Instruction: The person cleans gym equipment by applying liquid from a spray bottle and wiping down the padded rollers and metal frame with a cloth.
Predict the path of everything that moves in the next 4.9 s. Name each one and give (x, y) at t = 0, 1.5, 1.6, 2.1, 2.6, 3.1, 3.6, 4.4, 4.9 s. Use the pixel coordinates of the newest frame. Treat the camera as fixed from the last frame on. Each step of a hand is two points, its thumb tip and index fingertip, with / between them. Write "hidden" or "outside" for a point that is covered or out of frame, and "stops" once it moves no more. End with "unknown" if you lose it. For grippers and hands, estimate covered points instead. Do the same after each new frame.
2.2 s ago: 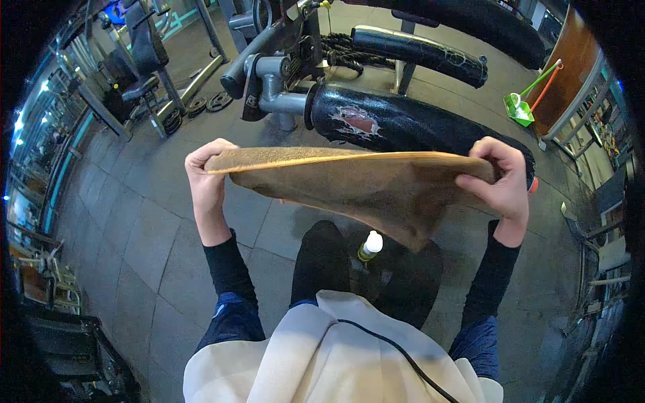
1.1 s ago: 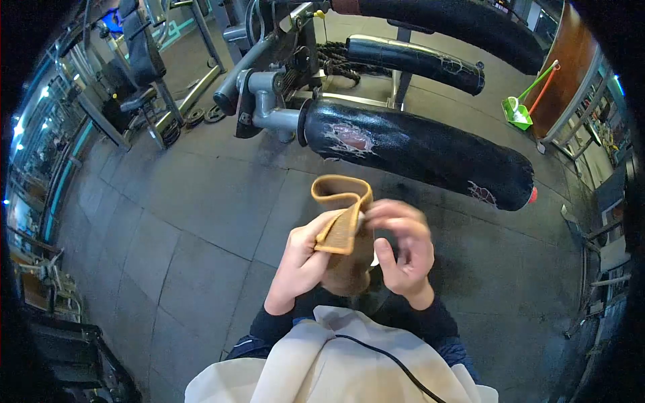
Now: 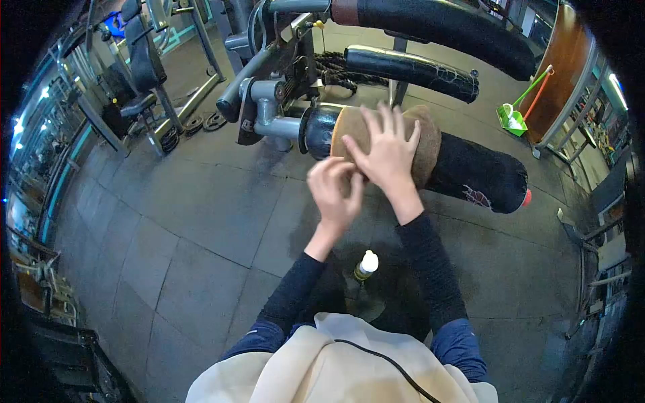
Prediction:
brown cleaning cloth: (388, 141) (321, 156) (324, 158) (415, 159) (460, 172) (407, 155) (416, 168) (349, 154) (421, 166)
white-topped spray bottle of yellow liquid: (366, 267) (365, 270) (362, 269) (348, 267) (312, 237) (315, 198) (308, 193) (320, 201) (319, 198)
left hand: (356, 175)/(347, 160) (372, 278)/(369, 253) (373, 275)/(366, 251) (351, 256)/(342, 245) (326, 243)/(329, 217) (326, 199)/(329, 175) (315, 201)/(323, 177) (326, 196)/(318, 148) (324, 197)/(328, 178)
right hand: (352, 137)/(370, 108) (290, 123)/(319, 114) (286, 119)/(315, 114) (408, 189)/(424, 144) (457, 165)/(451, 133) (375, 141)/(399, 109) (413, 155)/(432, 124) (333, 127)/(345, 107) (429, 176)/(442, 137)

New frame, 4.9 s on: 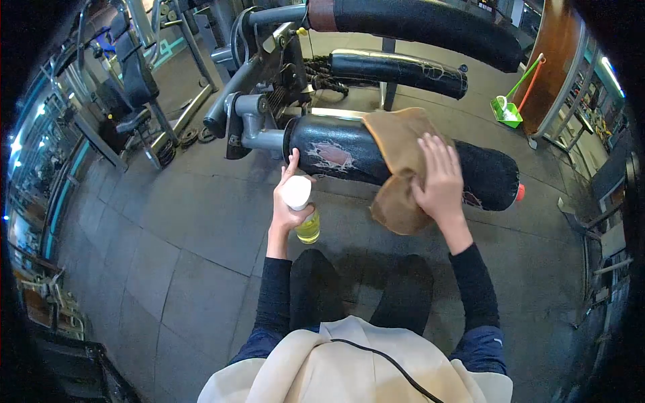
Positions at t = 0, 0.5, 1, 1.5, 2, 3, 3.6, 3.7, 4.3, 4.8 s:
brown cleaning cloth: (405, 169) (473, 178) (338, 138) (315, 150) (480, 186) (501, 187) (410, 153) (359, 152) (367, 153) (496, 190)
left hand: (311, 206)/(313, 187) (307, 210)/(312, 187) (305, 212)/(310, 189) (304, 214)/(303, 192) (307, 213)/(313, 191) (304, 212)/(311, 190) (307, 212)/(314, 191) (308, 212)/(315, 183) (310, 212)/(311, 168) (312, 216)/(318, 192)
right hand: (414, 179)/(424, 139) (476, 183)/(496, 161) (334, 166)/(343, 133) (331, 178)/(321, 158) (469, 203)/(498, 185) (491, 147)/(493, 155) (355, 114)/(360, 122) (318, 112)/(311, 118) (389, 120)/(405, 125) (505, 150)/(506, 149)

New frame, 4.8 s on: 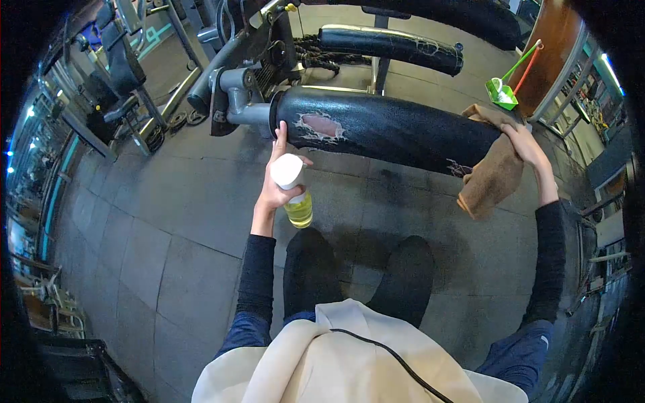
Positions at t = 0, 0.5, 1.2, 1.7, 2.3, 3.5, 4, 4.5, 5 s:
brown cleaning cloth: (494, 166) (443, 134) (302, 102) (400, 125) (490, 171) (388, 165) (454, 143) (336, 155) (453, 161)
white-topped spray bottle of yellow liquid: (294, 191) (287, 188) (285, 190) (284, 190) (282, 192) (281, 193) (285, 193) stops
left hand: (301, 191)/(308, 166) (294, 190)/(302, 167) (289, 189)/(296, 150) (291, 191)/(299, 166) (286, 191)/(297, 169) (284, 192)/(296, 150) (287, 191)/(300, 168) stops
right hand: (504, 125)/(504, 126) (388, 96)/(393, 103) (286, 122)/(297, 94) (419, 162)/(411, 132) (507, 158)/(517, 147) (400, 178)/(400, 164) (435, 159)/(453, 142) (294, 95)/(314, 90) (436, 106)/(451, 108)

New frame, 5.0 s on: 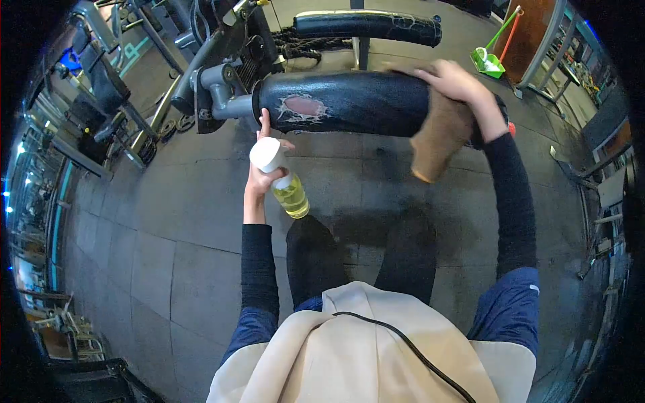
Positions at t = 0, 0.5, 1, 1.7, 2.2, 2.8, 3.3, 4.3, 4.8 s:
brown cleaning cloth: (441, 126) (465, 108) (436, 117) (481, 112) (422, 156) (404, 180) (324, 179) (394, 160) (303, 163)
white-topped spray bottle of yellow liquid: (281, 179) (281, 177) (285, 177) (285, 175) (280, 174) (278, 174) (276, 176) (275, 181) (264, 182)
left hand: (282, 176)/(289, 153) (282, 174)/(290, 151) (285, 174)/(292, 152) (285, 171)/(290, 146) (285, 173)/(289, 152) (286, 174)/(290, 150) (285, 175)/(291, 150) (280, 177)/(289, 153) (272, 178)/(266, 112)
right hand: (415, 73)/(432, 74) (420, 73)/(430, 77) (353, 71)/(366, 78) (471, 149)/(488, 125) (486, 156)/(468, 140) (441, 151)/(423, 137) (378, 110)/(361, 101) (441, 147)/(423, 133) (321, 130)/(297, 127)

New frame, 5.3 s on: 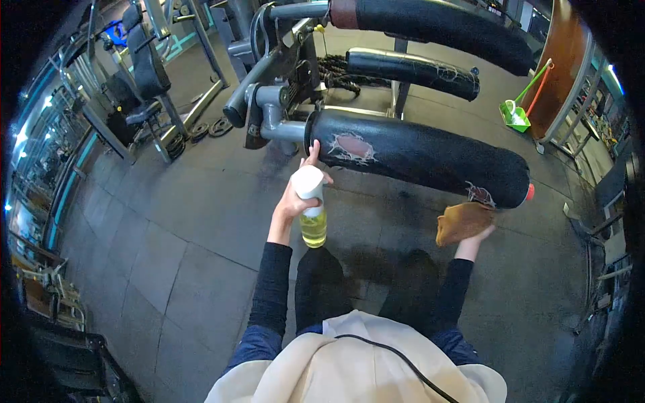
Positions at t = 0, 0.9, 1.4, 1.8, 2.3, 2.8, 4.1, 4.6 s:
brown cleaning cloth: (465, 222) (342, 200) (428, 223) (534, 237) (519, 117) (492, 96) (343, 54) (494, 89)
left hand: (316, 207)/(328, 182) (319, 208)/(327, 159) (319, 209)/(333, 172) (320, 208)/(332, 184) stops
right hand: (492, 213)/(483, 198) (372, 172)/(347, 174) (453, 205)/(442, 191) (557, 246)/(552, 217) (556, 130)/(550, 119) (514, 81)/(508, 77) (370, 54)/(375, 47) (493, 99)/(492, 91)

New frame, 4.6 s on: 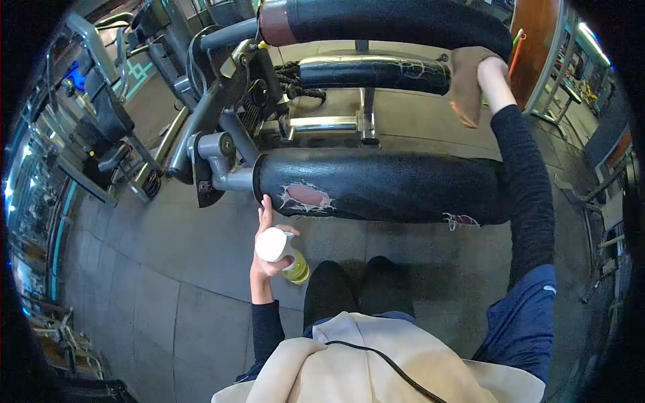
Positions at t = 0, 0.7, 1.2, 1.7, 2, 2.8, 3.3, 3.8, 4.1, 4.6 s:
brown cleaning cloth: (468, 81) (292, 67) (336, 71) (469, 80) (431, 62) (333, 66) (387, 58) (433, 56) (458, 60) (499, 82)
white-topped spray bottle of yellow liquid: (283, 256) (281, 252) (284, 252) (284, 253) (285, 252) (282, 253) (283, 253) (285, 258) (283, 259) (263, 270)
left hand: (290, 261)/(295, 236) (293, 259)/(296, 237) (296, 258)/(297, 235) (292, 260)/(295, 236) (293, 259)/(296, 236) (297, 260)/(298, 236) (295, 258)/(297, 235) (292, 259)/(297, 232) (292, 260)/(286, 210) (266, 265)/(259, 231)
right hand: (468, 92)/(466, 82) (311, 70)/(312, 58) (352, 62)/(350, 52) (453, 75)/(447, 62) (424, 80)/(417, 65) (338, 49)/(337, 39) unknown

